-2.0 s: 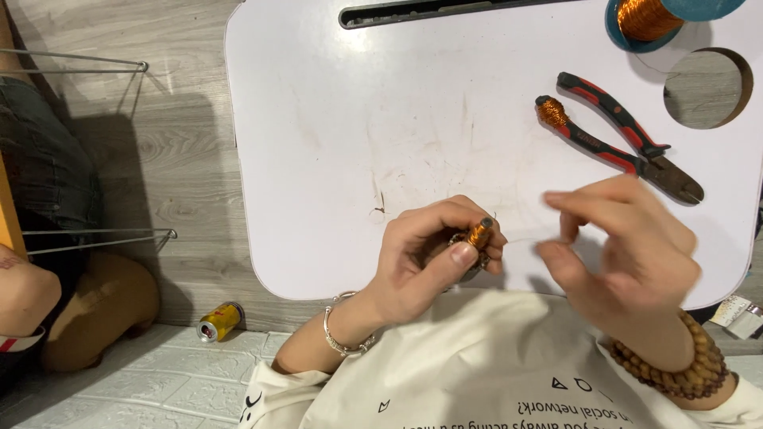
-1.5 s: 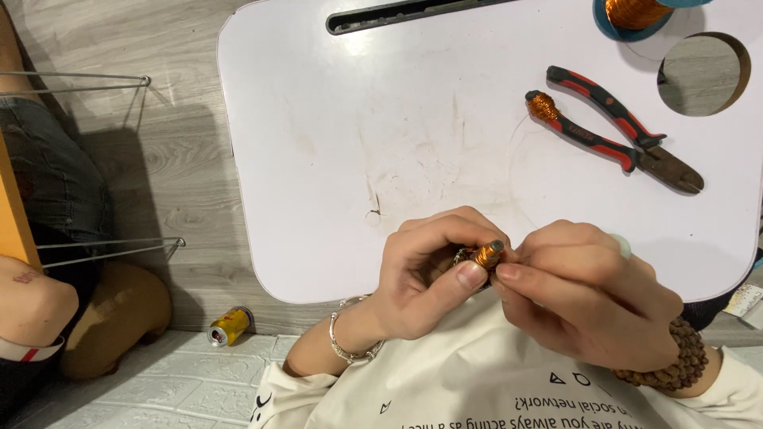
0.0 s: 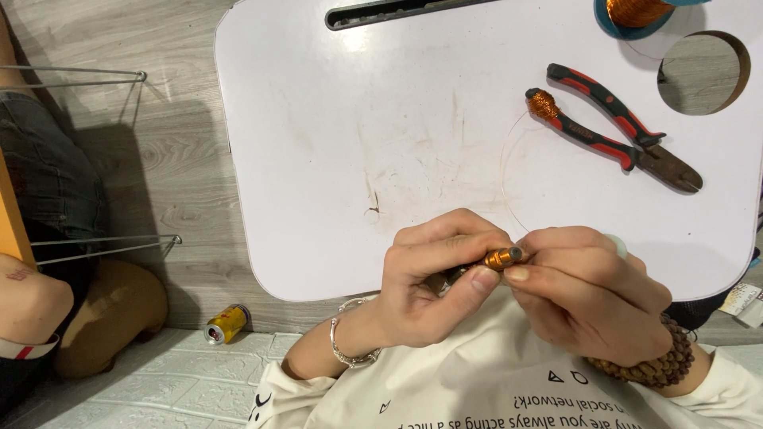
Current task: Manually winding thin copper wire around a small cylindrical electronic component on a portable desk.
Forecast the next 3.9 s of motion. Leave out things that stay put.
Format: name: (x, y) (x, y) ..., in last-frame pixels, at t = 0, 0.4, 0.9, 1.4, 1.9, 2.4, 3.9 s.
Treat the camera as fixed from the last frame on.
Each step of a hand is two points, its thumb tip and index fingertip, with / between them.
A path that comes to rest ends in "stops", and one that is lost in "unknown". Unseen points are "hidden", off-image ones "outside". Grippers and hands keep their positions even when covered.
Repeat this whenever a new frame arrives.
small cylindrical component with copper-wound tip: (492, 261) (490, 254) (481, 240) (484, 240) (477, 243) (477, 249) outside
thin copper wire strand: (509, 211) (506, 208) (534, 205) (522, 209) (516, 211) (516, 210) (526, 409)
left hand: (490, 275)/(513, 250) (487, 270)/(506, 242) (480, 255)/(497, 226) (477, 255)/(504, 227) (480, 255)/(509, 240) (479, 262)/(508, 244) outside/(548, 414)
right hand: (507, 273)/(513, 275) (503, 272)/(513, 268) (512, 259)/(529, 239) (510, 246)/(532, 243) (503, 248)/(530, 252) (504, 254)/(529, 255) (525, 411)/(544, 412)

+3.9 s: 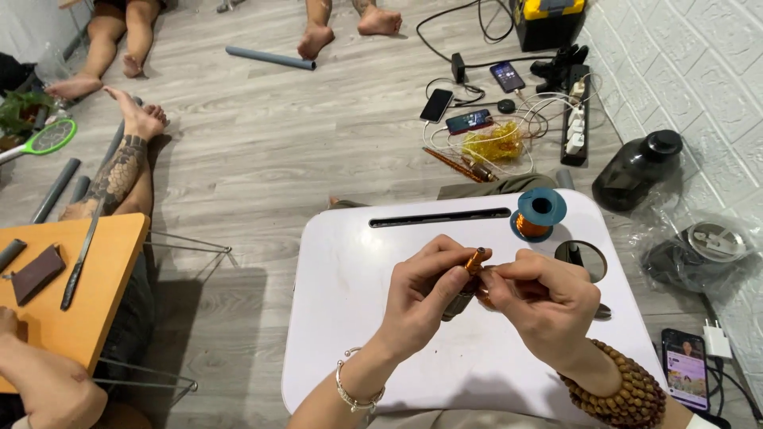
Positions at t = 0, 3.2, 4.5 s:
small cylindrical component with copper-wound tip: (470, 269) (409, 233) (351, 231)
red and black cutting pliers: (600, 311) (600, 311) (569, 297)
thin copper wire strand: (484, 276) (472, 257) (451, 239)
left hand: (466, 274)/(486, 256) (406, 222)/(413, 199) (351, 212)/(360, 204)
right hand: (485, 286)/(492, 282) outside (550, 305)/(548, 291)

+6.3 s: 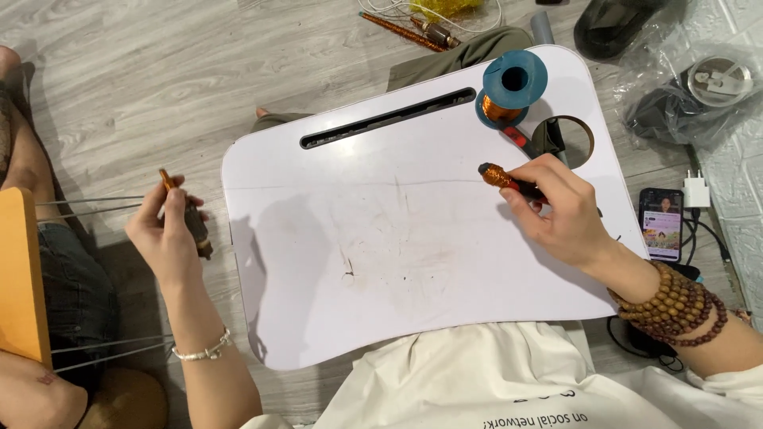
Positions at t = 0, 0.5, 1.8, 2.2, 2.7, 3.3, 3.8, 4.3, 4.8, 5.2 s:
small cylindrical component with copper-wound tip: (191, 217) (165, 263) (104, 246) (127, 263) (100, 271) (93, 271) (66, 307) (93, 326) (232, 275) (290, 267)
red and black cutting pliers: (539, 179) (530, 169) (530, 156) (530, 156) (530, 156) (530, 156) (530, 156) (530, 156) hidden hidden
thin copper wire strand: (346, 185) (327, 183) (291, 208) (301, 196) (293, 185) (300, 178) (306, 185) (191, 302) (314, 234) (347, 241)
left hand: (179, 188)/(182, 176) (144, 243)/(144, 225) (136, 243)/(108, 215) (154, 249)/(115, 228) (120, 254)/(79, 235) (109, 254)/(72, 240) (91, 285)/(24, 280) (124, 311)/(64, 290) (254, 275)/(222, 245) (307, 285)/(303, 239)
right hand: (506, 191)/(509, 177) (486, 182)/(497, 170) (409, 188)/(406, 181) (416, 162)/(413, 158) (421, 133)/(422, 135) (427, 125)/(433, 131) (443, 126)/(449, 129) (449, 170)/(425, 108) (332, 248)/(326, 241) (365, 246)/(361, 249)

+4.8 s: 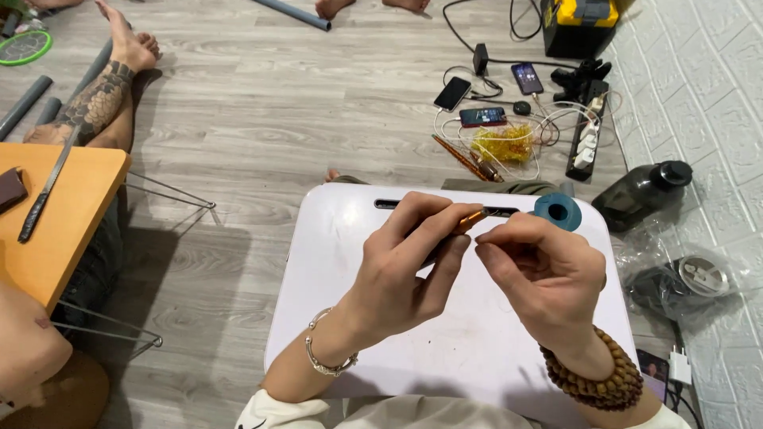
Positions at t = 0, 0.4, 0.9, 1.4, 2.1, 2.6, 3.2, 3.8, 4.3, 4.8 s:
small cylindrical component with copper-wound tip: (457, 231) (471, 248) (489, 256) (490, 249) (484, 255) (479, 261) (493, 248) (481, 256) (496, 252) (499, 241)
thin copper wire strand: (478, 240) (489, 255) (504, 263) (500, 256) (496, 265) (494, 270) (505, 255) (494, 264) (506, 260) (507, 249)
left hand: (461, 239)/(477, 209) (471, 264)/(496, 232) (490, 273)/(517, 242) (487, 264)/(517, 233) (485, 267)/(508, 246) (481, 279)/(508, 254) (489, 261)/(516, 232) (487, 270)/(513, 248) (500, 274)/(526, 231) (492, 254)/(519, 228)
right hand: (484, 253)/(486, 246) (497, 263)/(501, 261) (508, 271)/(515, 260) (504, 264)/(516, 259) (500, 273)/(513, 265) (498, 279)/(509, 265) (507, 266)/(522, 262) (495, 279)/(510, 265) (507, 272)/(520, 265) (505, 258)/(518, 251)

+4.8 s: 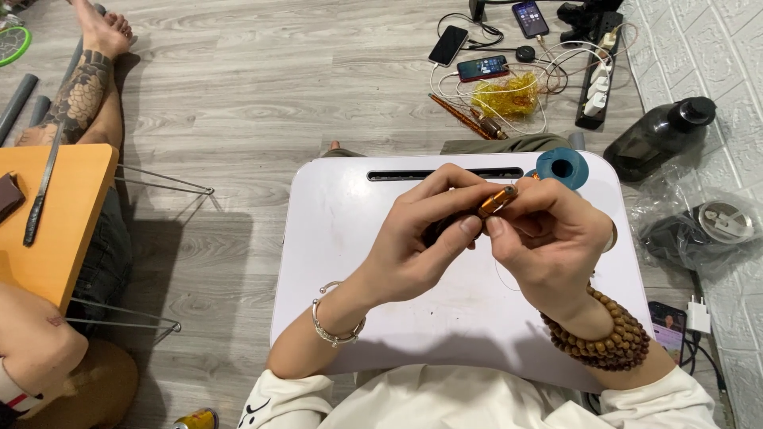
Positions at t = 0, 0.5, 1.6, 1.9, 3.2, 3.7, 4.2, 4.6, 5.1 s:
small cylindrical component with copper-wound tip: (482, 211) (475, 220) (468, 210) (448, 208) (394, 247) (415, 228) (415, 222) (417, 227) (416, 236)
thin copper wire strand: (494, 218) (491, 226) (489, 217) (487, 211) hidden (481, 263) (475, 254) (481, 258) (489, 271)
left hand: (476, 226)/(502, 196) (475, 237)/(502, 203) (476, 223)/(497, 192) (455, 210)/(479, 171) (412, 223)/(424, 218) (430, 210)/(444, 204) (430, 205)/(444, 201) (434, 209)/(446, 204) (433, 217)/(447, 214)
right hand: (492, 228)/(506, 220) (491, 237)/(505, 225) (482, 224)/(496, 220) (474, 219)/(485, 197) unknown

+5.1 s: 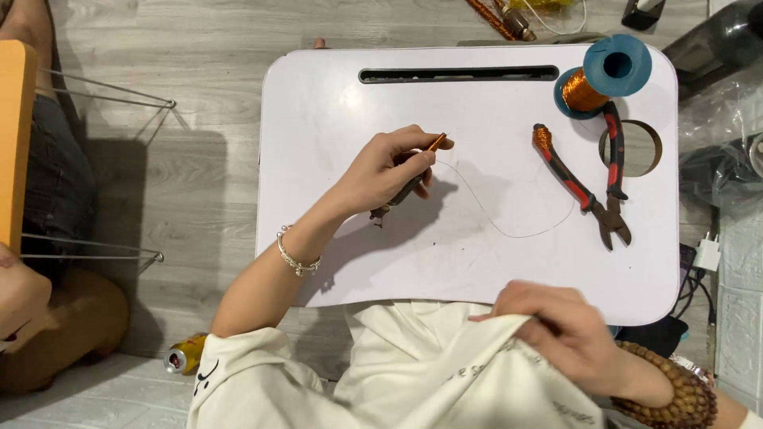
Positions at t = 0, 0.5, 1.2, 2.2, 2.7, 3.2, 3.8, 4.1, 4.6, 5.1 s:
small cylindrical component with copper-wound tip: (410, 179) (415, 188) (436, 192) (443, 202) (442, 199) (448, 188) (450, 187) (447, 190) (452, 185) (456, 186)
thin copper wire strand: (496, 226) (500, 226) (459, 190) (467, 188) stops
left hand: (433, 156)/(451, 150) (435, 167)/(455, 155) (441, 177)/(466, 152) (452, 190)/(473, 164) (448, 183)/(470, 163) (457, 191)/(472, 160) (454, 182)/(470, 163) (452, 188)/(470, 161) (457, 184)/(470, 161) (455, 183)/(472, 164)
right hand: (508, 341)/(482, 328) (468, 323)/(447, 313) (458, 192)/(467, 183) (465, 188)/(471, 192) (463, 184)/(470, 188) (463, 183)/(471, 186) stops

